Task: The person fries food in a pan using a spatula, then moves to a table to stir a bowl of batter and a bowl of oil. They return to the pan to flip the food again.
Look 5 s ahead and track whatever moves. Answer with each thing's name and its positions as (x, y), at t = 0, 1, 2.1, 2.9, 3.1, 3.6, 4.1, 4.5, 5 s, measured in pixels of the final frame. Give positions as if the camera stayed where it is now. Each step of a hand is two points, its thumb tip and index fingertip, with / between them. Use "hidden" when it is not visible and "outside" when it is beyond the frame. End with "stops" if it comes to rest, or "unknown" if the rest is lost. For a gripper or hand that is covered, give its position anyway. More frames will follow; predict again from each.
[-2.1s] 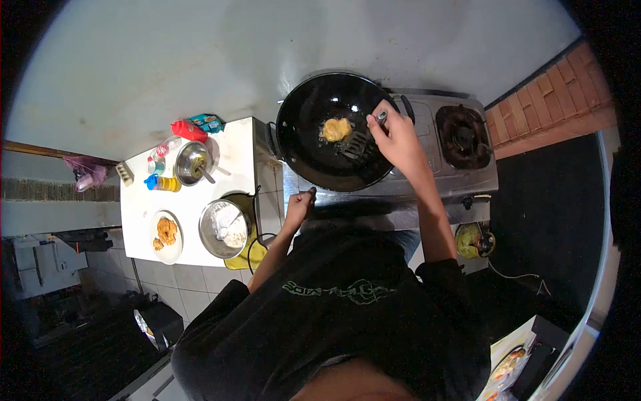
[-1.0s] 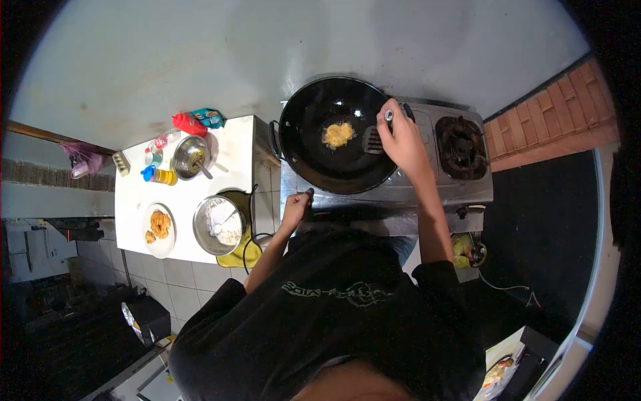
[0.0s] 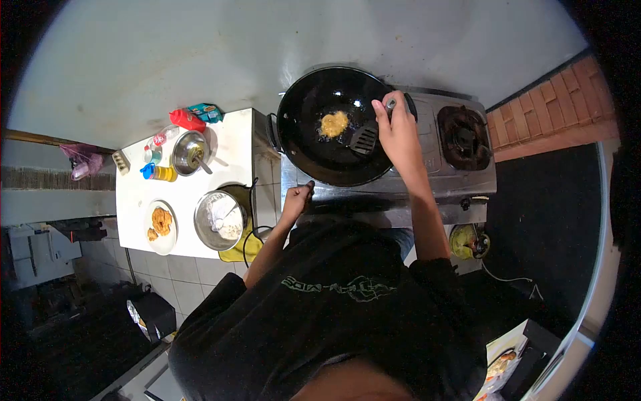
black slotted spatula with metal handle: (372, 129) (365, 133) (371, 128) (372, 125) (373, 130) (372, 128) (375, 130) (369, 125) (342, 123)
left hand: (310, 179)/(304, 198) (303, 197)/(295, 194) (296, 196)/(294, 194) stops
right hand: (377, 100)/(387, 101) (372, 111)/(379, 105) (379, 107)/(385, 103) (380, 107)/(386, 105) (379, 108)/(384, 106) (380, 109)/(386, 107) (383, 110)/(388, 109) (380, 107)/(385, 106) (343, 108)/(349, 104)

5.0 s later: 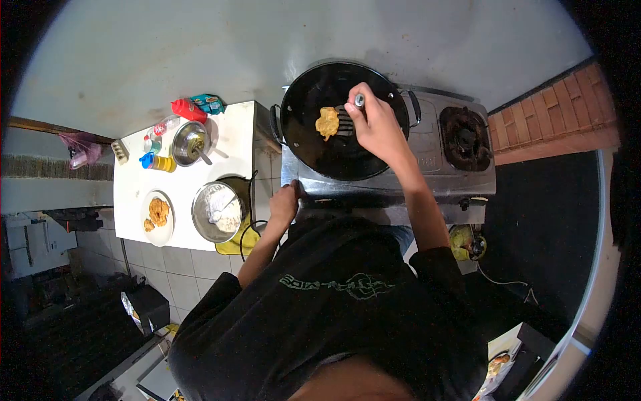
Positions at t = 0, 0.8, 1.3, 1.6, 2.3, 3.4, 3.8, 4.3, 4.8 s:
black slotted spatula with metal handle: (348, 116) (338, 122) (393, 120) (375, 129) (370, 132) (353, 155) (377, 165) (374, 160) (306, 148)
small golden fritter: (327, 122) (334, 136) (338, 127) (338, 127) (348, 127) stops
left hand: (295, 188)/(293, 186) (300, 189)/(294, 187) (301, 191)/(295, 187) (301, 190)/(295, 186) (297, 190)/(294, 185) (333, 191)/(340, 198) (365, 176)/(384, 178) (372, 178)/(382, 182) (296, 176)/(286, 170)
right hand: (350, 101)/(355, 98) (340, 111)/(347, 105) (402, 110)/(408, 110) (396, 121)/(399, 121) (379, 125)/(382, 137) (356, 193)/(359, 188) (372, 200)/(371, 193) (386, 231)/(382, 214) (310, 242)/(304, 224)

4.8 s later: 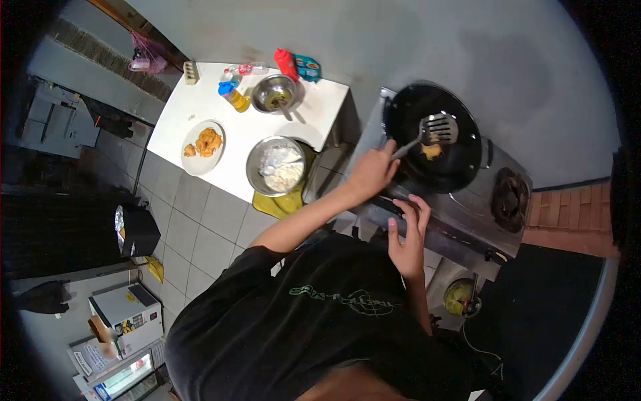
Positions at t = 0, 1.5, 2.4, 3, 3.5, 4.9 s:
black slotted spatula with metal handle: (417, 140) (246, 101) (243, 103) (247, 108) (245, 106) (239, 104)
small metal ladle: (283, 109) (278, 92) (267, 78) (279, 90) (272, 82) (277, 97)
left hand: (398, 159)/(391, 151) (243, 120)/(237, 119) (243, 120)/(238, 120) (246, 127)/(240, 127) (243, 126)/(237, 126) (238, 121)/(233, 122)
right hand: (394, 217)/(397, 200) (285, 101)/(285, 100) (272, 87)/(273, 86) (281, 95)/(282, 94) (277, 94)/(277, 91) (280, 105)/(278, 109)

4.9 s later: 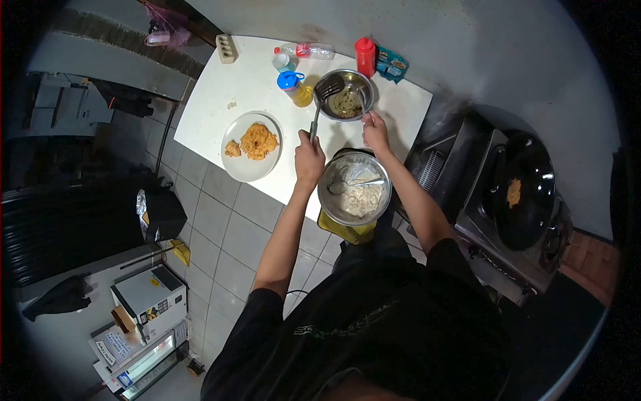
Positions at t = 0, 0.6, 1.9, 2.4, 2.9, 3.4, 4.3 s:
small metal ladle: (363, 104) (364, 88) (351, 106) (363, 109) (362, 83) (364, 102) (362, 104)
left hand: (316, 135)/(309, 135) (315, 142)/(307, 141) (316, 140)/(310, 141) (316, 142)/(310, 142) (304, 148)/(297, 140) (301, 154)/(298, 146) (301, 154)/(297, 143)
right hand: (365, 115)/(362, 119) (368, 106)/(365, 106) (362, 121)/(360, 113) (367, 117)/(366, 114) (375, 104)/(374, 100) (376, 110)/(376, 108) (378, 118)/(374, 112)

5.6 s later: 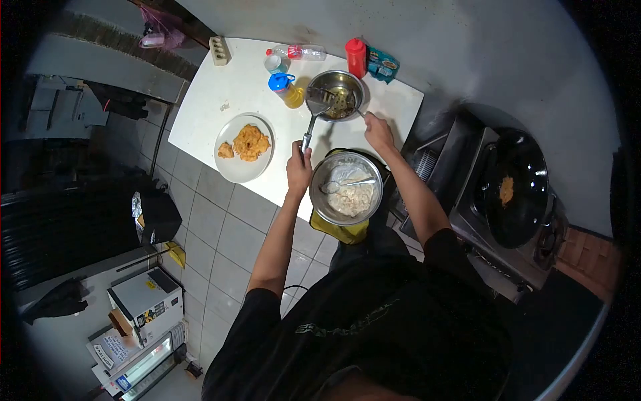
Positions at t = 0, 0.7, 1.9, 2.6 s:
black slotted spatula with metal handle: (312, 120) (312, 121) (349, 138) (500, 221)
small metal ladle: (356, 108) (350, 107) (358, 125) (358, 125)
left hand: (309, 146)/(303, 142) (307, 146)/(301, 142) (346, 167)/(352, 178) (498, 259)/(500, 248)
right hand: (369, 121)/(366, 115) (362, 118)/(358, 114) (404, 205)/(401, 200) (464, 276)/(500, 261)

